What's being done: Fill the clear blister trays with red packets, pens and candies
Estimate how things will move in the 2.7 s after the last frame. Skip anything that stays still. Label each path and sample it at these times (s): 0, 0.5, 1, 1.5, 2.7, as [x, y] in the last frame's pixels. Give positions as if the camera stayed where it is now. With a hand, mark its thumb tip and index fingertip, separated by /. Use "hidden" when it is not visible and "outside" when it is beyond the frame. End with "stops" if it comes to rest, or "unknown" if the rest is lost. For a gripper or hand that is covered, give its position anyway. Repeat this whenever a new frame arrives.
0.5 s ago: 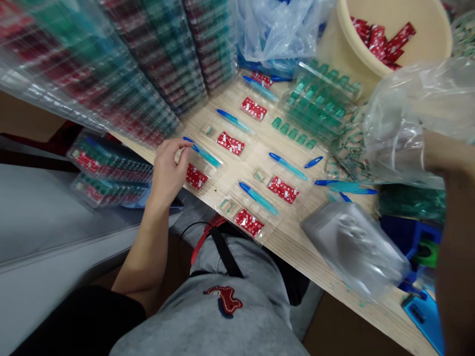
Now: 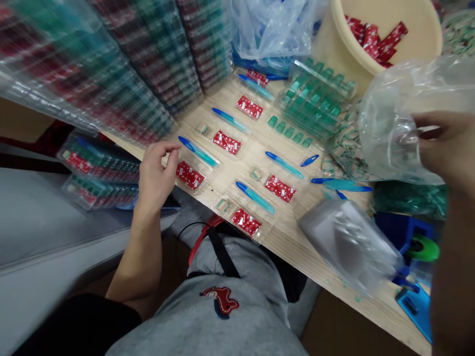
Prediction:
handful of small green-white packets: hidden [399, 158] [362, 189] outside outside
left hand: [178, 149]/[182, 149] [231, 175]/[238, 167] [334, 200]/[360, 198] outside/[469, 132] outside

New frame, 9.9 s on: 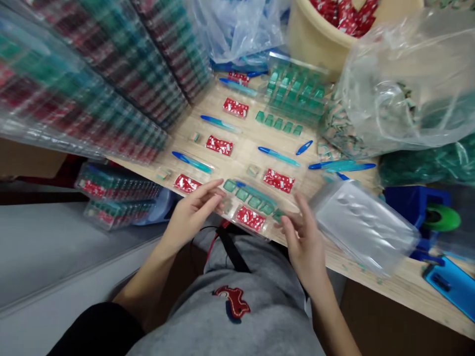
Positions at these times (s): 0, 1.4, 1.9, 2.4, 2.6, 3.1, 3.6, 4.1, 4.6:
clear lid with five green pieces: hidden [319, 66] [299, 148] [295, 145] [283, 161] [278, 165] stops
clear lid with five green pieces: hidden hidden hidden hidden hidden hidden [326, 60] [286, 159] [163, 168]
left hand: [220, 195]/[224, 181] [306, 57]/[316, 54] [265, 177]/[260, 187] [261, 167]/[255, 129] [254, 161]/[254, 140] [272, 123]/[281, 115] [306, 83]/[306, 94] [242, 189]/[255, 192] [153, 180]/[135, 168]
right hand: [281, 216]/[294, 191] [295, 230]/[285, 216] [326, 191]/[339, 160] [329, 157]/[328, 153] [307, 155]/[303, 155] [300, 159]/[296, 156] [331, 155]/[322, 153] [287, 158]/[284, 114] [206, 163]/[205, 155]

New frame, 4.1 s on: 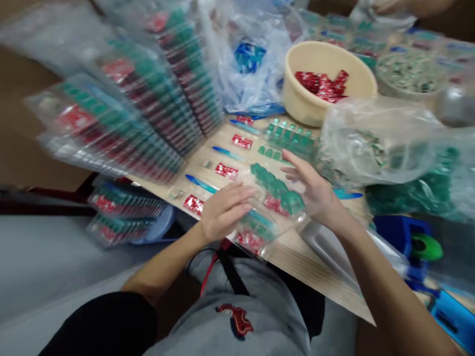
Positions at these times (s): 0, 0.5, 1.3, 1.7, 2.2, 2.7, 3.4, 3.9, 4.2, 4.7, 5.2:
blister tray with pen and red packet: [251, 234] [251, 234] [251, 234] [251, 234] [251, 234] [251, 234] [251, 234] [251, 234] [251, 234] [251, 234] [245, 242]
blister tray with pen and red packet: [194, 197] [194, 197] [194, 197] [194, 197] [194, 197] [194, 197] [194, 197] [194, 197] [194, 197] [198, 197] [246, 238]
blister tray with pen and red packet: [225, 164] [225, 164] [225, 164] [225, 164] [225, 164] [225, 164] [224, 166] [223, 159] [188, 195] [198, 195] [247, 235]
clear lid with five green pieces: [275, 190] [180, 190] [191, 188] [191, 188] [191, 188] [191, 188] [191, 188] [191, 188] hidden hidden hidden
clear lid with five green pieces: hidden hidden [289, 141] [288, 146] [290, 118] [220, 150] [226, 159] [223, 152] [188, 185] [197, 185] [248, 229]
left hand: [244, 210]/[255, 212] [166, 199]/[153, 188] [279, 146]/[286, 141] [276, 144]/[277, 149] [266, 126]/[255, 126] [192, 150]/[183, 139] [205, 158]/[204, 149] [199, 149]/[201, 143] [163, 181]/[166, 171] [170, 184]/[173, 174] [228, 207]/[227, 198]
right hand: [280, 187]/[277, 155] [213, 186]/[212, 180] [256, 204]/[255, 198] [300, 183]/[294, 181] [283, 171]/[279, 160] [243, 156]/[240, 150] [245, 161]/[243, 156] [241, 163]/[242, 151] [211, 193]/[211, 178] [220, 203]/[231, 178] [267, 246]/[293, 223]

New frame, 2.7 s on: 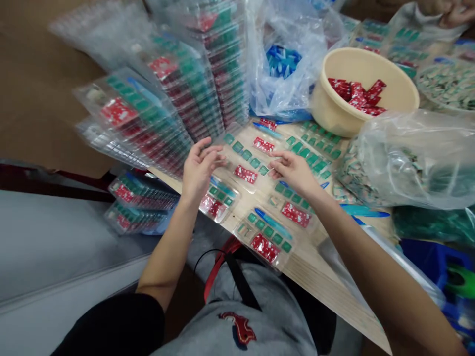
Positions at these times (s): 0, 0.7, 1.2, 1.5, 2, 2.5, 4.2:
blister tray with pen and red packet: [265, 239] [265, 239] [265, 239] [265, 239] [265, 239] [262, 251] hidden
blister tray with pen and red packet: [216, 199] [216, 199] [216, 199] [216, 199] [220, 200] [264, 247] hidden
blister tray with pen and red packet: [244, 168] [245, 170] [246, 164] [209, 196] [221, 198] [266, 245] outside
clear lid with five green pieces: [246, 155] [247, 163] [246, 156] [210, 186] [221, 188] [268, 238] hidden
left hand: [220, 153]/[211, 140] [226, 160]/[225, 150] [222, 151]/[224, 145] [186, 179]/[189, 170] [195, 185]/[197, 174] [249, 214]/[246, 203] unknown
right hand: [268, 163]/[265, 156] [267, 167]/[264, 161] [264, 169]/[264, 157] [233, 197]/[232, 182] [242, 208]/[254, 184] [288, 260]/[315, 238] unknown

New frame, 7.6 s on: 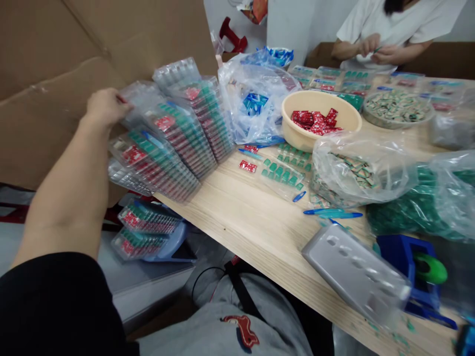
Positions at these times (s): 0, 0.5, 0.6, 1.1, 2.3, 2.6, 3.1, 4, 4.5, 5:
stack of empty clear blister trays: [140, 101] [248, 201] [262, 229] [269, 240] [295, 247] [290, 240] [275, 241] [267, 239] [271, 239] [279, 252]
empty clear blister tray: hidden hidden hidden hidden [230, 204] [228, 189] stops
left hand: [141, 102]/[127, 104] [216, 233]/[223, 235] [229, 243]/[241, 245] [262, 254]/[267, 259] [215, 198]/[223, 197] [270, 234]/[275, 237] [269, 255]/[270, 263] [210, 215]/[215, 211] [264, 252]/[271, 245] [272, 261]/[278, 267]

